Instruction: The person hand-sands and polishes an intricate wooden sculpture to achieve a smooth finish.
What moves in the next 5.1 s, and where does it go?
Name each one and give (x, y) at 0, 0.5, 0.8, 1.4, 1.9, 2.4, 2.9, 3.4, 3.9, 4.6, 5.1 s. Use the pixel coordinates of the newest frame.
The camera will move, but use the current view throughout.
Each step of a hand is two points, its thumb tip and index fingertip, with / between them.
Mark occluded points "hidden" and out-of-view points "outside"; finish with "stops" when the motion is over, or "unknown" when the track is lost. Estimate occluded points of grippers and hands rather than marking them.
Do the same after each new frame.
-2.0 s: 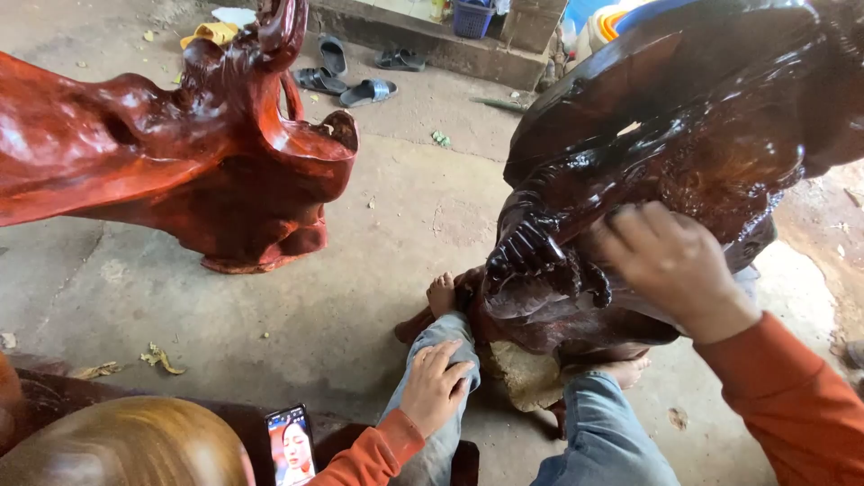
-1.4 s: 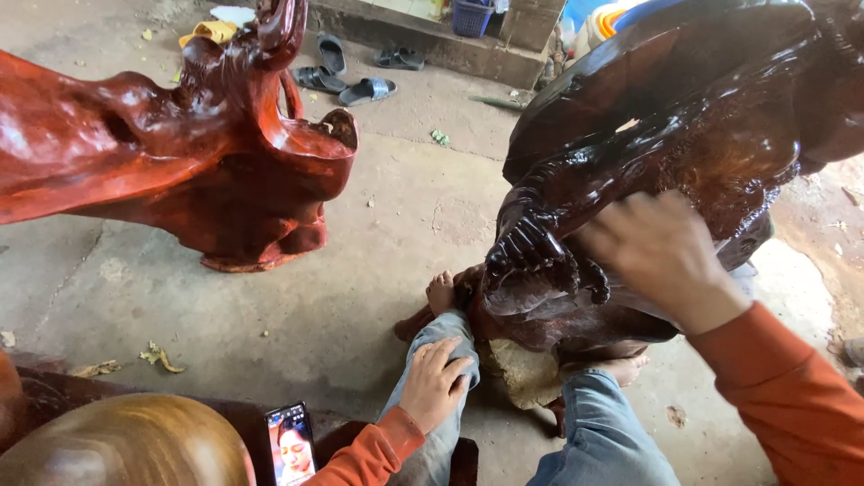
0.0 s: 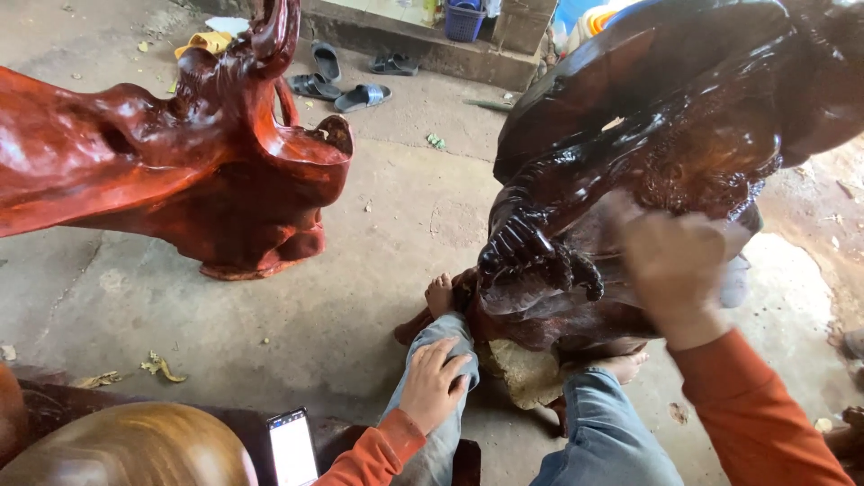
small gray piece of sandpaper: hidden (564, 239) (569, 245) (585, 281) (569, 265) (566, 262) (563, 270) (537, 273) (562, 291) (562, 268) (561, 279)
right hand: (643, 203)/(621, 182) (591, 244)/(570, 232) (604, 272)/(580, 243) (584, 307)/(588, 279) (565, 292)/(575, 261) (569, 294)/(575, 257) (564, 288)/(574, 265) (537, 299)/(548, 276) (556, 307)/(571, 285) (561, 291)/(570, 264) (558, 294)/(568, 273)

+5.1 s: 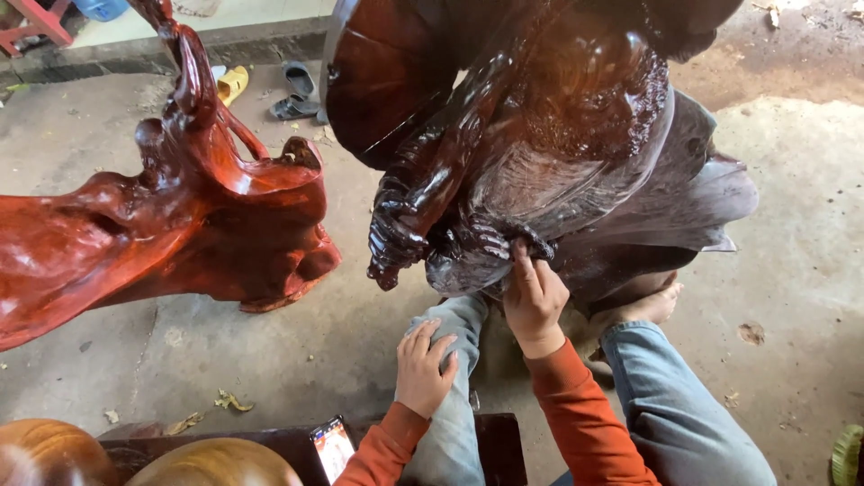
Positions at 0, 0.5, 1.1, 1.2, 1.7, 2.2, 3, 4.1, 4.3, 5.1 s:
small gray piece of sandpaper: (517, 247) (540, 240) (548, 239) (559, 253) (548, 249) (574, 255) (581, 248) (507, 246) (504, 245) (489, 237)
left hand: (453, 355)/(451, 337) (454, 355)/(452, 338) (452, 355)/(450, 338) (452, 354)/(451, 338) (455, 357)/(454, 339) (454, 357)/(454, 338) (457, 358)/(456, 340) (453, 334)/(449, 319) (450, 333)/(447, 317) (447, 330)/(444, 313)
right hand: (523, 262)/(518, 240) (557, 261)/(555, 240) (553, 265)/(553, 235) (553, 279)/(560, 248) (546, 283)/(550, 246) (567, 274)/(580, 249) (579, 273)/(587, 246) (513, 255)/(507, 246) (508, 250)/(505, 240) (493, 233)/(493, 232)

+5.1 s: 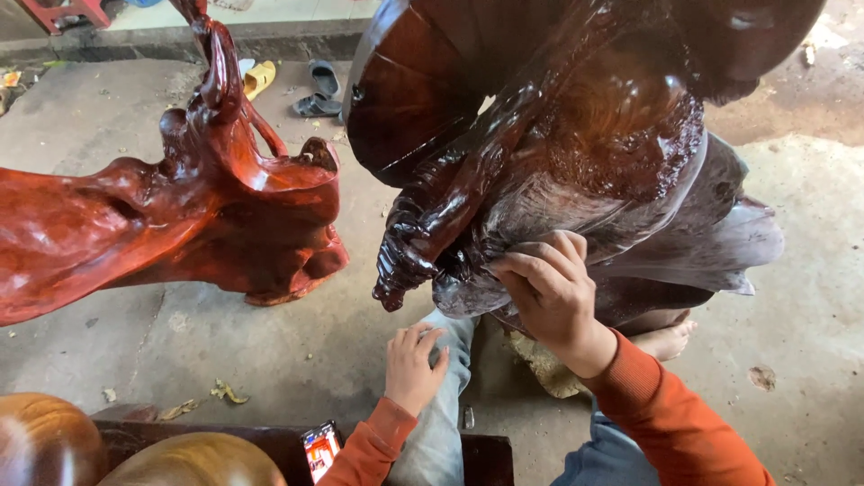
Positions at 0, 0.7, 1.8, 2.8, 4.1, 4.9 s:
small gray piece of sandpaper: (493, 269) (516, 275) (516, 284) (512, 275) (515, 262) (509, 256)
right hand: (497, 265)/(497, 264) (519, 269)/(518, 270) (517, 286)/(517, 284) (516, 275)/(525, 277) (517, 261)/(516, 257) (514, 253)/(509, 254)

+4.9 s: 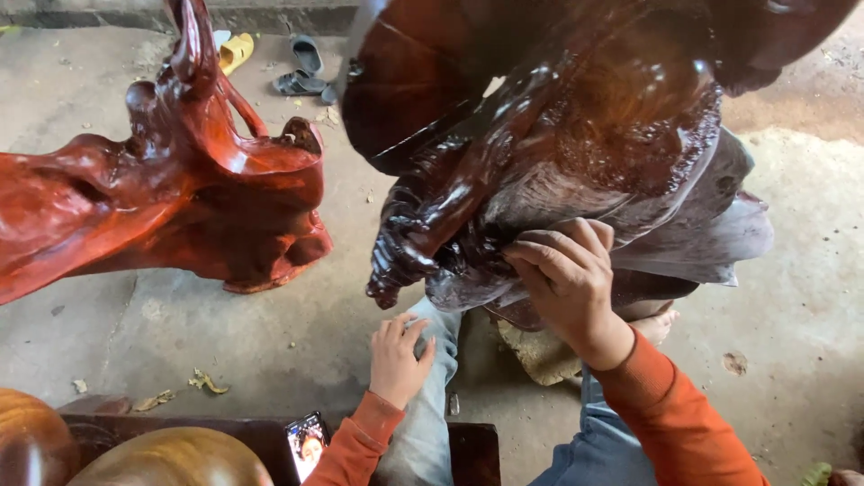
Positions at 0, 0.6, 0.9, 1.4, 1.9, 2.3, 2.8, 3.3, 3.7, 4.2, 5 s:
small gray piece of sandpaper: (508, 252) (481, 258) (475, 252) (491, 259) (502, 256) (499, 244) (488, 239) (504, 247) (511, 261) (514, 268) (522, 326)
right hand: (513, 249)/(508, 251) (488, 258)/(489, 251) (483, 253)/(484, 246) (501, 255)/(499, 251) (504, 254)/(505, 251) (495, 248)/(499, 248) (493, 250)/(489, 239) (514, 248)/(508, 245) (516, 254)/(517, 251) (520, 273)/(516, 264) (516, 289)/(518, 285)

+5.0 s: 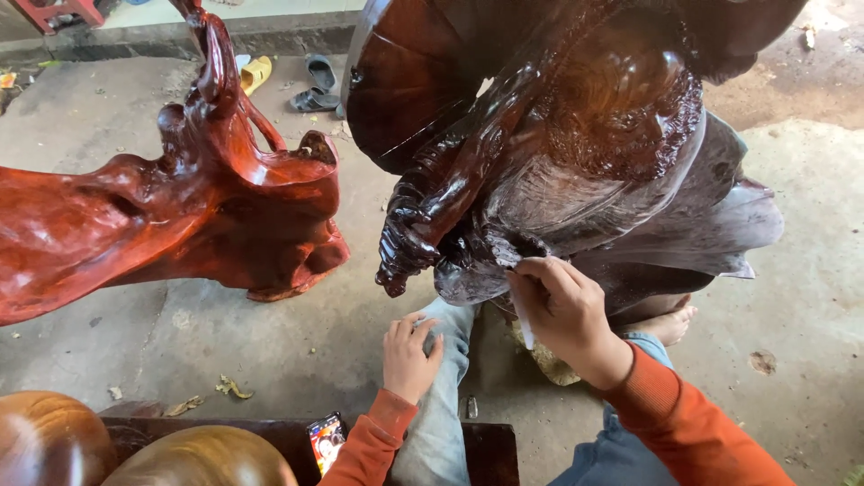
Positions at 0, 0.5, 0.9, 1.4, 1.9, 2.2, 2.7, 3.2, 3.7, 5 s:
small gray piece of sandpaper: (521, 311) (511, 305) (509, 301) (523, 304) (502, 249) (515, 245) (502, 240) (515, 247) (504, 244) (443, 334)
left hand: (438, 338)/(436, 322) (444, 341)/(442, 324) (443, 341)/(441, 324) (442, 340)/(441, 324) (442, 339)/(440, 323) (442, 340)/(441, 326) (441, 342)/(439, 326) (447, 344)/(443, 329) (447, 344)/(443, 329) (448, 344)/(453, 335)
right hand: (516, 277)/(517, 272) (507, 259)/(514, 257) (506, 257)/(510, 256) (524, 270)/(519, 262) (504, 249)/(501, 241) (523, 242)/(516, 239) (505, 241)/(502, 239) (511, 244)/(518, 240) (503, 244)/(501, 240) (449, 368)/(443, 332)

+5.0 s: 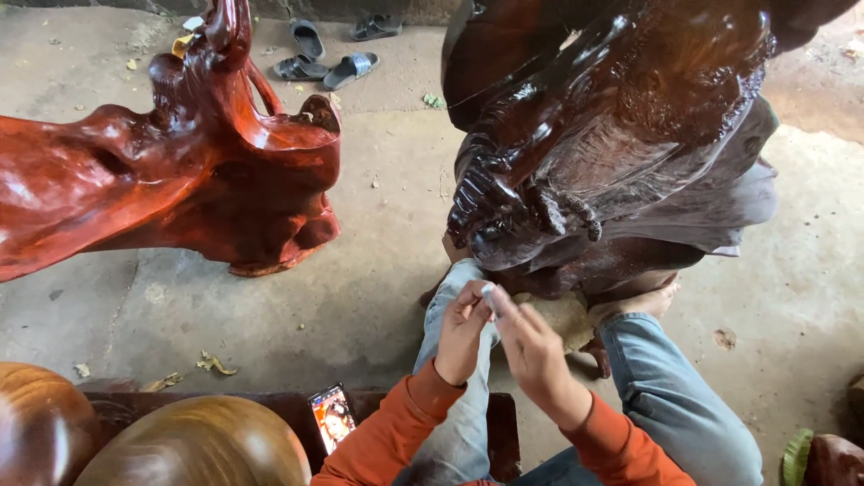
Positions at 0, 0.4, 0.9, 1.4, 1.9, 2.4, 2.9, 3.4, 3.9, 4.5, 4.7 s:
small gray piece of sandpaper: (489, 293) (519, 218) (521, 231) (511, 209) (500, 204) (503, 200) (501, 201) (509, 207) (512, 203) (522, 216) (505, 205)
small gray scrap of sandpaper: hidden (470, 270) (472, 290) stops
left hand: (492, 303)/(496, 295) (479, 272)/(481, 265) (487, 294)/(480, 293) (481, 292)/(471, 289) (481, 291)/(472, 281) (484, 290)/(474, 284) stops
right hand: (496, 325)/(494, 289) (538, 249)/(526, 218) (523, 258)/(519, 245) (531, 242)/(516, 206) (513, 244)/(502, 199) (517, 241)/(505, 197) (517, 242)/(507, 221) (521, 241)/(516, 201) (530, 230)/(513, 194) (549, 254)/(524, 222) (511, 225)/(497, 199)

